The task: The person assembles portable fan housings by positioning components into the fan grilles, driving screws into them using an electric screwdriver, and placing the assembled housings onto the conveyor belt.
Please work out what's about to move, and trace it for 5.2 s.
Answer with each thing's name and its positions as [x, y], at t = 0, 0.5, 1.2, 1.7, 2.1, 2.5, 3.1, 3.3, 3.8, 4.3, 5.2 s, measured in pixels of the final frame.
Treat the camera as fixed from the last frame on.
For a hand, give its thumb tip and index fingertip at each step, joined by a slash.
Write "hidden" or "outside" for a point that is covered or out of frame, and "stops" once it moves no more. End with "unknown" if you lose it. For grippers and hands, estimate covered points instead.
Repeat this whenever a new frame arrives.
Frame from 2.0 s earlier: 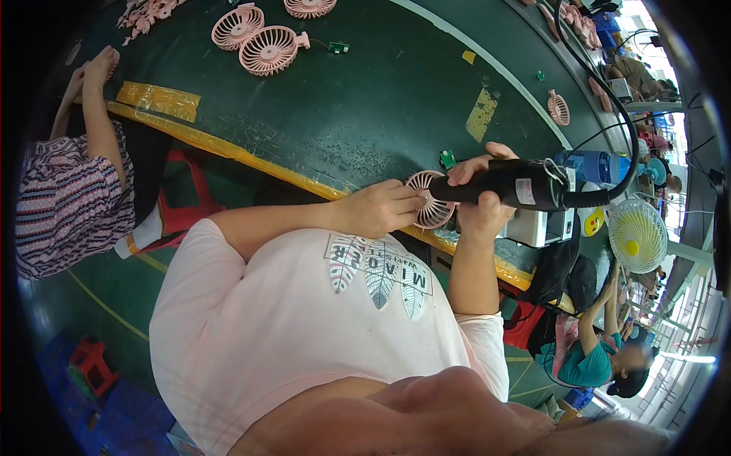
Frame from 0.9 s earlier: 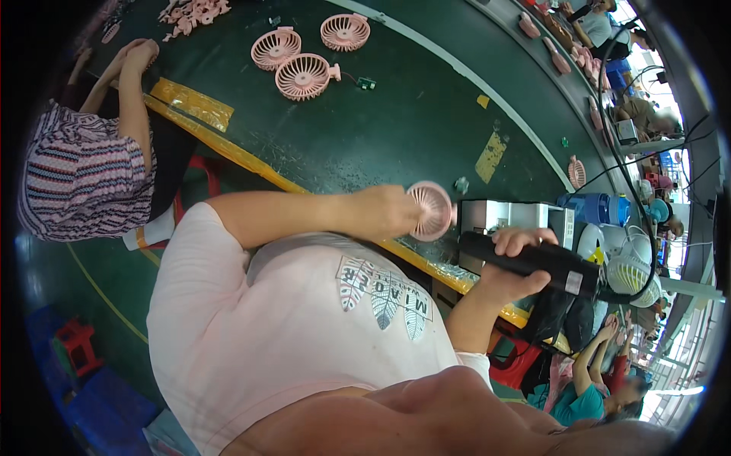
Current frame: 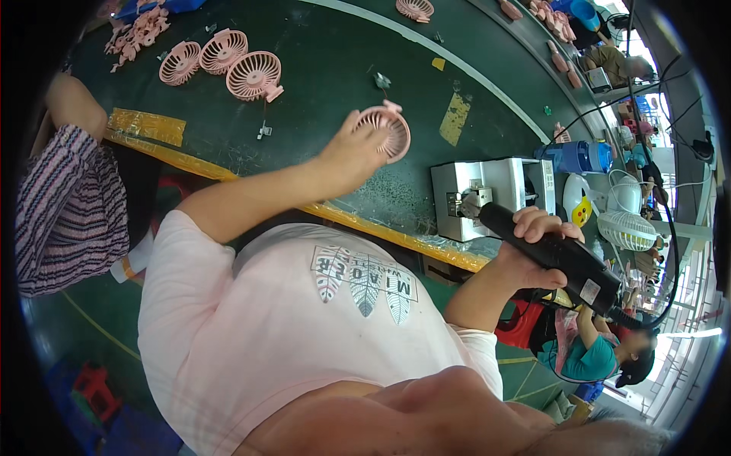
black electric screwdriver: [551, 253] [503, 221] [481, 215] [539, 217] [476, 196] [460, 182] [500, 207] [553, 230] [522, 220] [475, 212] [531, 205]
pink fan grille: [383, 133] [398, 195] [393, 189] [394, 195] [392, 198] [394, 196] [407, 8] stops
pink fan grille: [254, 75] [254, 75] [254, 75] [254, 75] [254, 75] [254, 75] [269, 51] [295, 66] [404, 185] [400, 184] [397, 181]
left hand: [370, 164]/[378, 157] [389, 231]/[400, 211] [389, 226]/[397, 209] [376, 227]/[386, 219] [381, 230]/[384, 223] [378, 227]/[382, 223] [296, 85]/[289, 62] [315, 124]/[317, 109] [388, 219]/[394, 207] [390, 218]/[395, 207] [381, 221]/[392, 213]
right hand: [563, 293]/[566, 226] [518, 249]/[506, 187] [482, 243]/[470, 187] [559, 237]/[545, 188] [474, 223]/[467, 165] [439, 205]/[438, 157] [503, 233]/[488, 179] [569, 273]/[565, 201] [543, 250]/[528, 185] [463, 233]/[460, 183] [558, 232]/[539, 179]

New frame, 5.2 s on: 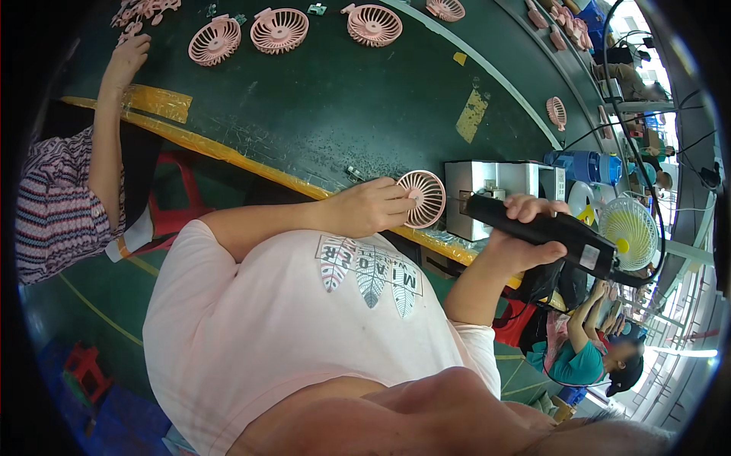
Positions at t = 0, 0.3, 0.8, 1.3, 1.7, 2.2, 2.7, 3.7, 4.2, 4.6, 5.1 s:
black electric screwdriver: [541, 231] [500, 221] [489, 197] [484, 219] [549, 246] [547, 229] [505, 239] [557, 240] [562, 249] [568, 258] [566, 258]
pink fan grille: [419, 198] [417, 208] [419, 204] [556, 120] stops
pink fan grille: [373, 24] [373, 24] [373, 24] [379, 18] [394, 106] [434, 198] [432, 204] stops
left hand: [391, 220]/[402, 213] [392, 223]/[399, 217] [392, 220]/[400, 214] [399, 38]/[406, 17] [366, 134]/[380, 127] [393, 215]/[401, 209] [399, 222]/[399, 214] [389, 220]/[399, 217] stops
right hand: [563, 263]/[553, 206] [495, 248]/[497, 187] [478, 220]/[473, 164] [469, 233]/[477, 183] [553, 274]/[539, 217] [554, 253]/[538, 199] [495, 261]/[491, 205] [565, 264]/[556, 206] [568, 267]/[563, 217] [575, 283]/[577, 228] [584, 287]/[578, 231]

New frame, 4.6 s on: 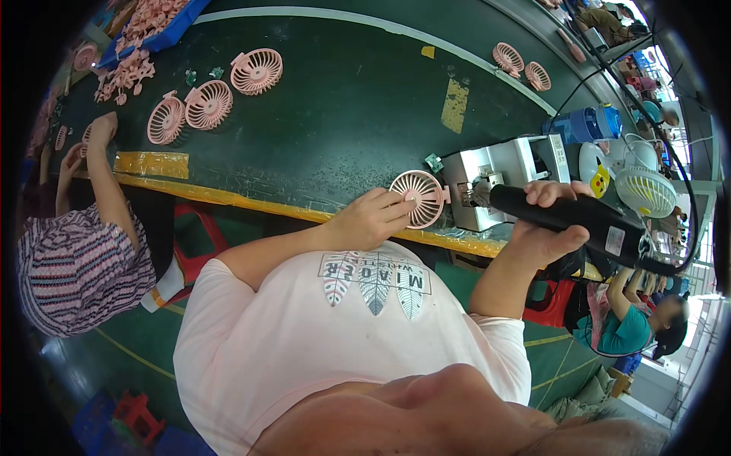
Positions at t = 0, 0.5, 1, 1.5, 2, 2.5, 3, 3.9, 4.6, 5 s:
black electric screwdriver: [571, 219] [571, 219] [557, 211] [561, 210] [563, 212] [551, 224] [553, 239] [559, 215] [495, 194] [470, 187]
right hand: [584, 243]/[574, 185] [596, 246]/[576, 188] [590, 228]/[569, 176] [592, 229]/[572, 177] [599, 232]/[577, 178] [554, 241]/[558, 190] [563, 284]/[573, 200] [583, 242]/[569, 185] [504, 218]/[494, 156] [451, 208]/[452, 157]

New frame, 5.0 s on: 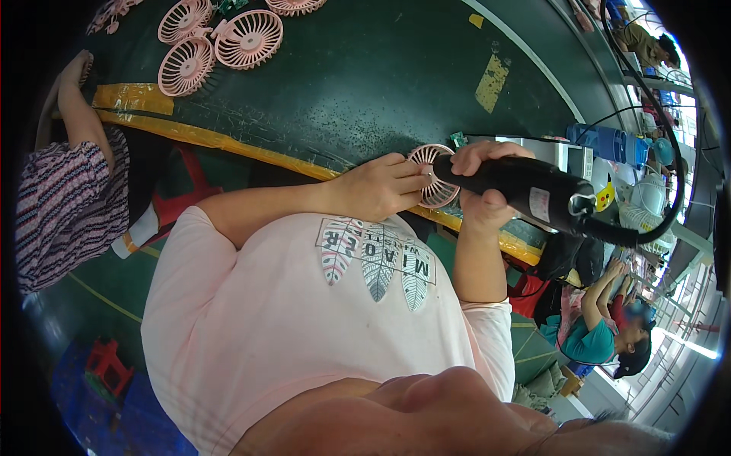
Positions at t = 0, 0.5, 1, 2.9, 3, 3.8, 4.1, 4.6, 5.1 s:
black electric screwdriver: [514, 187] [547, 235] [478, 201] [558, 240] [559, 238] [504, 242] [581, 266] [574, 227] [526, 230]
white screw feeder machine: [531, 160] [531, 160] [531, 160] [537, 175] [539, 174] [532, 169] stops
pink fan grille: [433, 176] [442, 176] [597, 82] stops
pink fan grille: [297, 3] [297, 3] [297, 3] [297, 3] [297, 3] [354, 17] [438, 160] [444, 175] [443, 177]
left hand: [405, 201]/[415, 195] [398, 189]/[402, 186] outside [471, 207]/[493, 137] [474, 207]/[498, 138] [360, 48]/[359, 34] [409, 179]/[421, 173] [419, 198]/[427, 188] [425, 201]/[428, 190]
right hand: [493, 207]/[496, 146] [561, 269]/[551, 194] [443, 232]/[470, 193] [557, 236]/[554, 205] [559, 235]/[556, 204] [493, 269]/[501, 205] [584, 304]/[599, 241] [591, 259]/[582, 195] [521, 263]/[526, 195]

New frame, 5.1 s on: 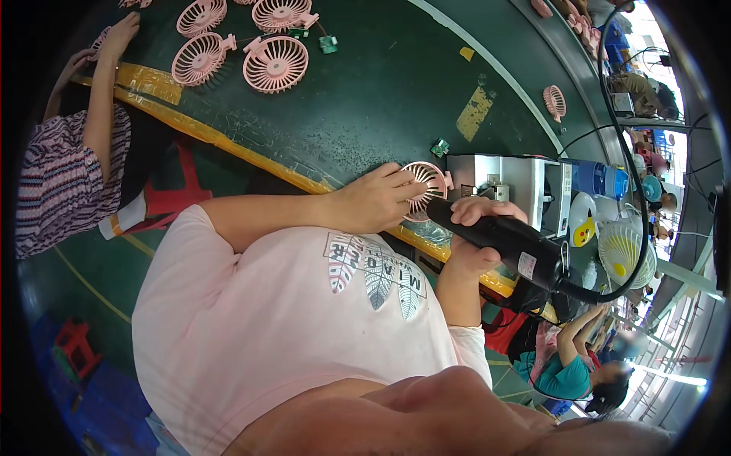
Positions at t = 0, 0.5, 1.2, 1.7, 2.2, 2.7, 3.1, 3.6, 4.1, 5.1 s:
black electric screwdriver: [498, 237] [529, 244] [561, 245] [507, 212] [509, 210] [477, 236] [558, 268] [516, 244] [487, 233] [500, 228]
pink fan grille: [420, 190] [424, 192] [424, 198] [422, 197] [419, 194] outside stops
pink fan grille: [275, 64] [275, 64] [275, 64] [275, 64] [275, 64] [282, 61] [394, 167] [421, 187] [421, 187] [419, 204]
left hand: [402, 217]/[406, 207] [399, 215]/[402, 208] [392, 221]/[402, 213] [393, 220]/[403, 212] [387, 214]/[393, 208] [310, 76]/[303, 48] [367, 194]/[375, 187] [398, 214]/[399, 204] [402, 214]/[407, 202] [393, 222]/[402, 214]
right hand: [493, 267]/[498, 205] [543, 274]/[540, 210] [572, 264]/[569, 216] [498, 235]/[506, 178] [512, 230]/[507, 175] [455, 252]/[476, 200] [557, 301]/[578, 242] [515, 271]/[522, 209] [465, 252]/[477, 197] [491, 249]/[501, 190]

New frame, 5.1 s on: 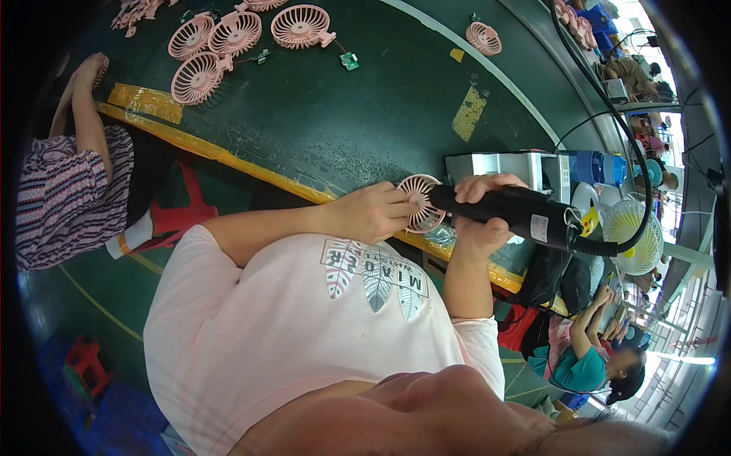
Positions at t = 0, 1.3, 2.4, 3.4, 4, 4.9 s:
black electric screwdriver: [505, 212] [562, 261] [494, 216] [501, 189] [529, 206] [558, 232]
pink fan grille: [420, 203] hidden hidden [429, 2] stops
pink fan grille: [300, 26] [354, 107] [421, 183] [423, 190] [417, 169] hidden
pink fan grille: [263, 2] [263, 2] [263, 2] [263, 2] [263, 2] [423, 199]
left hand: [397, 227]/[405, 218] [362, 151]/[376, 121] [407, 220]/[406, 208] [402, 223]/[410, 213] [393, 181]/[404, 172] [395, 222]/[404, 213]
right hand: [498, 233]/[502, 175] [564, 294]/[577, 236] [479, 239]/[478, 176] [487, 213]/[492, 156] [534, 221]/[524, 163] [571, 257]/[563, 200]

